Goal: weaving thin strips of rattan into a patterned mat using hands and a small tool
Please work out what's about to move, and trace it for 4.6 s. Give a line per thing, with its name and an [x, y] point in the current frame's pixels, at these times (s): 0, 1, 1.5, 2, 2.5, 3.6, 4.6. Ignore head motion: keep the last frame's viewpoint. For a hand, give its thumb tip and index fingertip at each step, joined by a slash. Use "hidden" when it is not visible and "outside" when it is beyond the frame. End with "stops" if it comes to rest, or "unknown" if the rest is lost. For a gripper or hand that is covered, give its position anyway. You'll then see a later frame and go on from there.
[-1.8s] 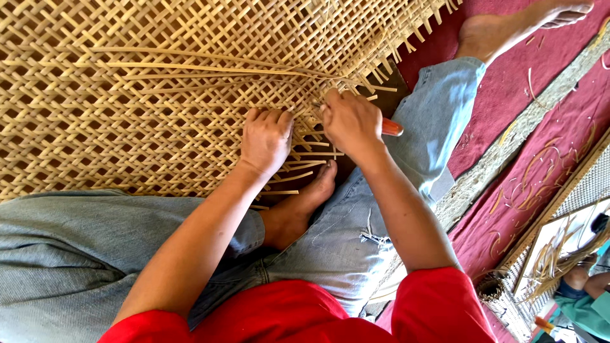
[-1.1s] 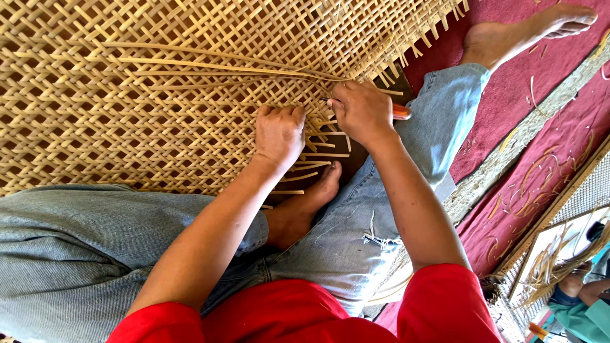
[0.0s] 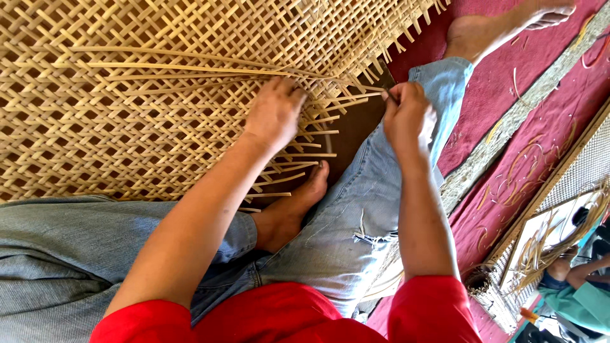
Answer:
orange-handled weaving tool: [398, 105] [325, 113] [378, 103] [383, 116] [370, 110] [350, 105] [386, 102]
thin rattan strip: [355, 97] [300, 137] [335, 108] [324, 129] [322, 129] [330, 123] [330, 108]
left hand: [303, 108]/[304, 101] [299, 109]/[300, 112] [312, 113]/[307, 123] [309, 116]/[301, 124] [310, 115]/[301, 124] [311, 108]/[310, 112] [307, 111]/[303, 107]
right hand: [384, 90]/[392, 91] [309, 115]/[317, 113] [350, 82]/[344, 91] [341, 101]/[353, 107] [331, 104]/[340, 107] [334, 109]/[340, 101] [372, 78]/[374, 77]

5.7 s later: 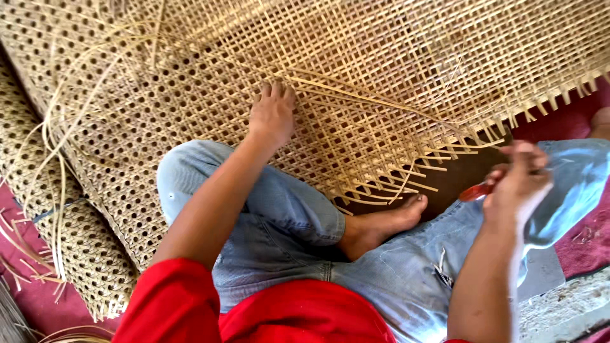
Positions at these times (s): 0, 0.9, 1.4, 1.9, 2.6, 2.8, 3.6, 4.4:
orange-handled weaving tool: [496, 183] [391, 121] [311, 106] [303, 93] [336, 105] [331, 110] [339, 101] [337, 119]
thin rattan strip: [367, 106] [341, 99] [287, 101] [277, 100] [281, 88] [284, 91] [303, 96] [296, 103]
left hand: [283, 120]/[292, 92] [293, 126]/[277, 128] [275, 113]/[277, 117] [265, 107]/[265, 110] [267, 110]/[270, 114] [271, 109]/[275, 115] [281, 106]/[295, 98] [283, 119]/[284, 126]
right hand: [513, 148]/[513, 148] [369, 115]/[368, 115] [292, 109]/[296, 113] [289, 108]/[297, 109] [300, 105]/[309, 105] [299, 103]/[304, 107] [318, 104]/[322, 107] [307, 102]/[319, 104]

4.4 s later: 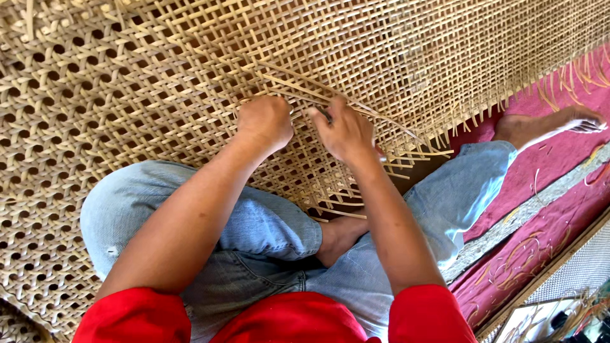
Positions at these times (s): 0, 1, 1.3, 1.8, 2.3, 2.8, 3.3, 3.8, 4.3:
orange-handled weaving tool: [351, 136] [365, 119] [330, 116] [404, 146] [493, 188] [380, 167] [392, 155] [352, 128] [345, 112]
thin rattan strip: [299, 111] [301, 112] [307, 114] [351, 125] [418, 157] [376, 127] [360, 140] [319, 129] [313, 122]
left hand: [280, 127]/[277, 133] [286, 124]/[284, 130] [289, 117]/[289, 124] [286, 103]/[294, 99] [289, 114]/[296, 106] [305, 122]/[310, 96] [350, 145]/[354, 136] [295, 137]/[291, 142] [298, 135]/[292, 136]
right hand: [317, 114]/[327, 114] [323, 113]/[326, 116] [316, 121]/[322, 115] [392, 138]/[396, 146] [488, 174]/[489, 183] [363, 146]/[368, 136] [374, 142]/[372, 144] [336, 134]/[335, 134] [320, 122]/[332, 123]

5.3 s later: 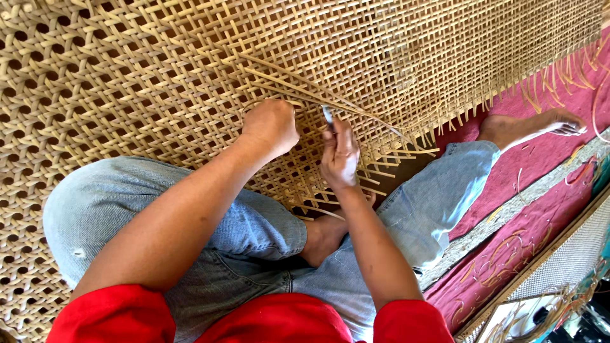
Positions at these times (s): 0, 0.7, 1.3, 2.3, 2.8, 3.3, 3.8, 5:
orange-handled weaving tool: [332, 129] [346, 130] [356, 131] [361, 135] [367, 138] [377, 130] [440, 155] [440, 167]
thin rattan strip: [297, 108] [299, 114] [331, 121] [312, 120] [321, 122] [344, 124] [386, 140] [416, 152]
left hand: [289, 137]/[284, 137] [286, 131]/[286, 134] [310, 129]/[309, 129] [303, 137]/[296, 136] [316, 134]/[311, 133] [297, 123]/[306, 107] [308, 120]/[308, 117] [318, 155]/[320, 130]
right hand: [336, 127]/[330, 123] [336, 126]/[347, 137] [340, 134]/[345, 134] [356, 137]/[358, 139] [355, 137]/[356, 134] [370, 126]/[372, 129] [461, 133]/[454, 145] [465, 148]/[456, 159]

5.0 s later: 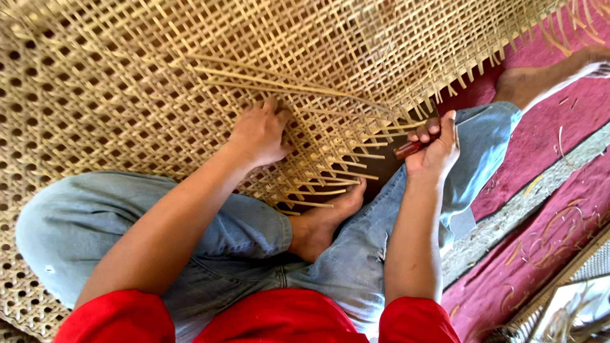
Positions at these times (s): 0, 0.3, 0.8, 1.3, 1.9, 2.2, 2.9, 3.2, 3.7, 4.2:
orange-handled weaving tool: [429, 139] [437, 146] [336, 109] [326, 104] [356, 120] [340, 115] [347, 118] [344, 116] [346, 120] [353, 112]
thin rattan strip: [400, 127] [389, 120] [301, 114] [292, 120] [295, 120] [302, 114] [301, 111] [299, 116] [300, 114] [325, 112]
left hand: [285, 145]/[286, 119] [300, 132]/[315, 101] [287, 126]/[287, 122] [283, 137]/[279, 138] [289, 137]/[285, 141] [297, 131]/[292, 135] [294, 128]/[294, 134] [291, 132]/[288, 138] [293, 129]/[295, 135] [303, 111]/[306, 112]
right hand: [456, 113]/[446, 127] [472, 121]/[462, 125] [320, 115]/[322, 119] [306, 112]/[323, 116] [340, 116]/[338, 123] [337, 119]/[336, 116] [338, 122]/[341, 118] [333, 117]/[338, 116] [340, 117]/[341, 119] [341, 115]/[349, 113]

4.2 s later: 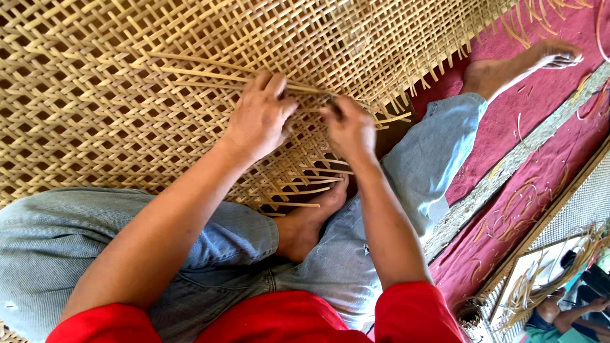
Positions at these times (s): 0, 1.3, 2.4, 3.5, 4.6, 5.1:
orange-handled weaving tool: [335, 109] [338, 106] [336, 109] [348, 103] [351, 109] [401, 117]
thin rattan strip: [308, 110] [303, 113] [320, 110] [320, 115] [339, 112] [372, 117]
left hand: [286, 110]/[289, 110] [292, 127]/[288, 133] [309, 109]/[310, 114] [310, 126]/[310, 128] [335, 112]/[335, 114] [360, 126]/[363, 118]
right hand: [324, 112]/[332, 110] [329, 112]/[335, 112] [330, 113]/[337, 109] [335, 111]/[344, 110] [345, 109]/[351, 104] [385, 109]/[388, 112]

